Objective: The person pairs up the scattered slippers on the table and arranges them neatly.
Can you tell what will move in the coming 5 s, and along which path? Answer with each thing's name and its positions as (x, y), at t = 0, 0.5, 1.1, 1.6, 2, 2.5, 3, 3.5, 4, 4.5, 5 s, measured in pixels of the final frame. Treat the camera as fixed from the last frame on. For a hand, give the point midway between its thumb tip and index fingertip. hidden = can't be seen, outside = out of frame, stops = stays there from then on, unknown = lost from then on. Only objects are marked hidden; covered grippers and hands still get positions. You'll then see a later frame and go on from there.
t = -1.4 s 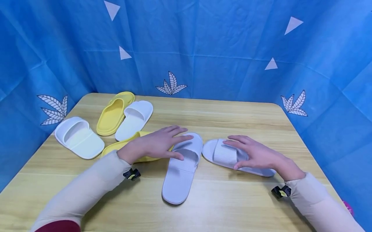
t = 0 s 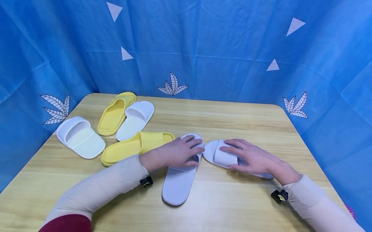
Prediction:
light gray slipper: (183, 170) (183, 169) (183, 169) (184, 167) (186, 164) (188, 163) (190, 161) (194, 157) (199, 152) (203, 149) (207, 145)
light gray slipper: (238, 159) (238, 159) (238, 159) (240, 160) (241, 160) (241, 159) (241, 158) (241, 155) (242, 152) (244, 150) (245, 148)
left hand: (200, 158) (200, 158) (200, 158) (202, 155) (203, 153) (205, 151) (207, 149) (209, 145) (213, 140) (217, 137) (221, 134)
right hand: (224, 158) (225, 160) (227, 160) (228, 159) (228, 157) (228, 154) (227, 151) (227, 146) (227, 141) (229, 136) (231, 134)

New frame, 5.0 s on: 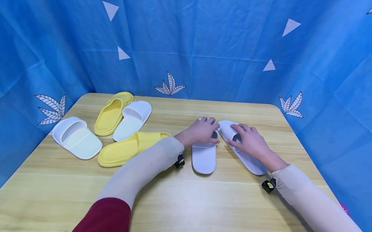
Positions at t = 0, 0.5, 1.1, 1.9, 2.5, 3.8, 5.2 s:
light gray slipper: (205, 145) (208, 142) (213, 140) (216, 139) (218, 138) (222, 138) (226, 137)
light gray slipper: (242, 148) (243, 145) (244, 142) (245, 140) (245, 140) (247, 139) (251, 139)
left hand: (218, 134) (220, 131) (226, 128) (225, 126) (228, 123) (231, 125) (233, 128)
right hand: (228, 134) (229, 130) (232, 126) (235, 124) (236, 123) (241, 123) (241, 122)

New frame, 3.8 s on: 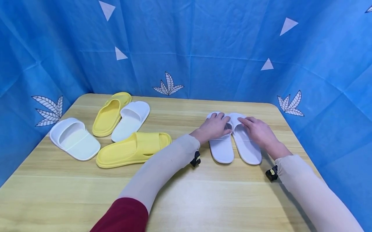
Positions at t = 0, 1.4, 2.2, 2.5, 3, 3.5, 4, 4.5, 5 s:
left hand: (230, 125) (232, 128) (222, 131) (219, 132) (208, 131) (197, 130) (182, 127) (166, 123) (153, 120)
right hand: (239, 123) (239, 122) (231, 123) (226, 124) (218, 126) (208, 129) (197, 132) (185, 135) (171, 139)

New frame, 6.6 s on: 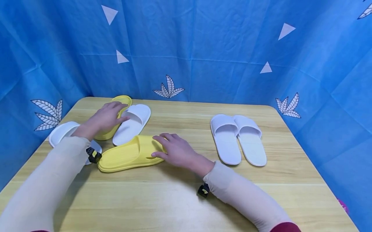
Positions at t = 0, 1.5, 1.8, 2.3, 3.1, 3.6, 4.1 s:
yellow slipper: (135, 153) (136, 153) (136, 153) (143, 158) (159, 165) (165, 164) (165, 164)
left hand: (125, 112) (121, 104) (120, 104) stops
right hand: (150, 146) (136, 147) (137, 147) (144, 147) (156, 150) (149, 151) (145, 151)

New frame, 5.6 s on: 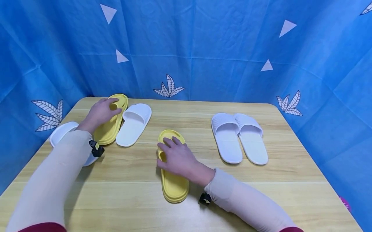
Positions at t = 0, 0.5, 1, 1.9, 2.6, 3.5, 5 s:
yellow slipper: (173, 166) (177, 163) (183, 161) (187, 158) (192, 154) (198, 150) (201, 146)
yellow slipper: (110, 120) (109, 121) (109, 127) (104, 139) (104, 149) hidden (143, 146)
left hand: (117, 104) (114, 104) (115, 109) (111, 121) (112, 130) unknown
right hand: (156, 152) (160, 150) (167, 146) (171, 145) (177, 142) (184, 137) (188, 133)

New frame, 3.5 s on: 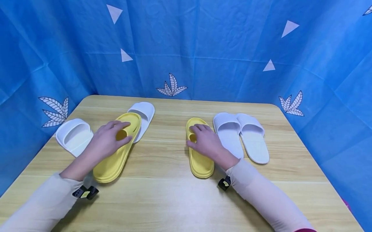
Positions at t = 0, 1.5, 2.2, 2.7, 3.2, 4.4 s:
yellow slipper: (200, 148) (203, 144) (203, 142) (202, 141) (202, 139) (201, 138)
yellow slipper: hidden (146, 143) (156, 140) (163, 139) (169, 137) (173, 136)
right hand: (186, 135) (189, 131) (190, 130) (190, 129) (189, 127) (187, 127)

